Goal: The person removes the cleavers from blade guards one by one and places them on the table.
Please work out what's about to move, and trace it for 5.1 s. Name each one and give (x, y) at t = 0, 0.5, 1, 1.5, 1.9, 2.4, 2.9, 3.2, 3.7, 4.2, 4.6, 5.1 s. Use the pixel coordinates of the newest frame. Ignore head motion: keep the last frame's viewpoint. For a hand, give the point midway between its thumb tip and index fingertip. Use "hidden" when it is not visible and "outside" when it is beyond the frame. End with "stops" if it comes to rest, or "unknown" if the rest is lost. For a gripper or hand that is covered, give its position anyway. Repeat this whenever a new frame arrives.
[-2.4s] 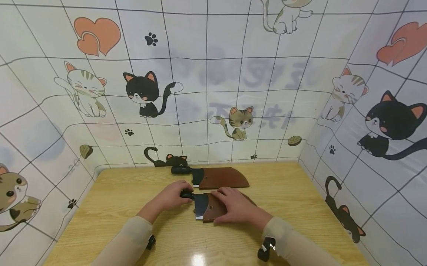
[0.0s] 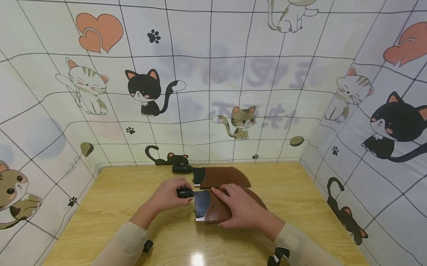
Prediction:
black-handled cleaver: (201, 202) (201, 202) (201, 202) (200, 202) (200, 201) (197, 202) (194, 202) (191, 203) (189, 204) (185, 204) (181, 204) (178, 204)
brown leather blade guard: (230, 206) (231, 206) (234, 205) (237, 204) (237, 204) (238, 204) (240, 204) (242, 204) (244, 205) (246, 205) (249, 205) (252, 204)
left hand: (194, 196) (194, 197) (193, 197) (187, 195) (189, 193) (185, 193) (181, 193) (179, 194) (176, 195) (171, 195) (167, 195) (163, 196)

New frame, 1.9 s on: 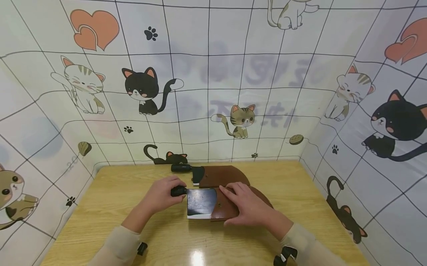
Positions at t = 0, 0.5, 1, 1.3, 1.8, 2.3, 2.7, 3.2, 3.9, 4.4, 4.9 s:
black-handled cleaver: (199, 201) (196, 201) (192, 201) (190, 202) (187, 203) (184, 204) (180, 204) (177, 204) stops
brown leather blade guard: (236, 203) (238, 204) (240, 205) (242, 205) (244, 206) (246, 206) (248, 205) (252, 205) (253, 205) (252, 207) (249, 207)
left hand: (187, 193) (184, 192) (180, 193) (177, 194) (174, 194) (170, 195) (166, 195) (162, 196) (159, 197) stops
right hand: (225, 206) (227, 205) (229, 205) (230, 206) (232, 207) (234, 207) (238, 206) (242, 206) (246, 205) (244, 207) (242, 208)

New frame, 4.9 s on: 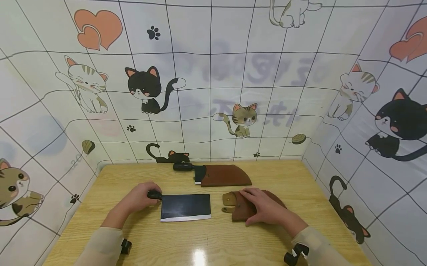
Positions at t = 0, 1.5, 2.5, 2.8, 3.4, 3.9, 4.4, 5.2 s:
left hand: (162, 199) (165, 195) (186, 173) (191, 169) (194, 167) stops
right hand: (245, 207) (243, 205) (229, 182) (223, 178) (214, 176) stops

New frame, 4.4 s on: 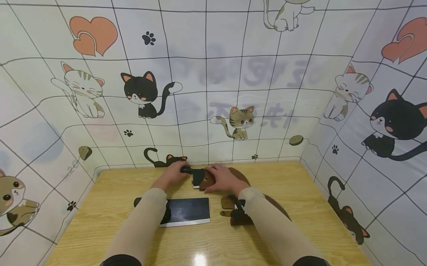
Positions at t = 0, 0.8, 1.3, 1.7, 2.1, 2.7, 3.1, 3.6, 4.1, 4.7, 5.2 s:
brown leather blade guard: (222, 178) (224, 177) (226, 178) (229, 179) (229, 180) (230, 181) (230, 181) (229, 181) (235, 181) stops
right hand: (208, 179) (209, 179) (209, 180) (210, 182) (212, 182) (213, 182) (213, 182) (213, 183) (219, 182) stops

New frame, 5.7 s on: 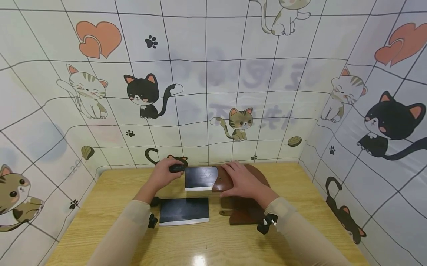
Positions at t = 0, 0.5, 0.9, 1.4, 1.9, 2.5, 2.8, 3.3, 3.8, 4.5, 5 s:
black-handled cleaver: (195, 177) (194, 176) (191, 176) (189, 176) (186, 176) (181, 176) (179, 176) (178, 178) stops
brown leather blade guard: (238, 179) (240, 178) (243, 177) (245, 177) (247, 176) (249, 175) (250, 175) (248, 175) (246, 176) (244, 178) (244, 179)
left hand: (185, 169) (183, 170) (180, 170) (177, 170) (173, 169) (168, 169) (166, 171) (165, 172) (164, 173) (164, 175) (166, 176)
right hand: (223, 180) (225, 180) (226, 179) (229, 178) (232, 177) (235, 176) (236, 176) (234, 177) stops

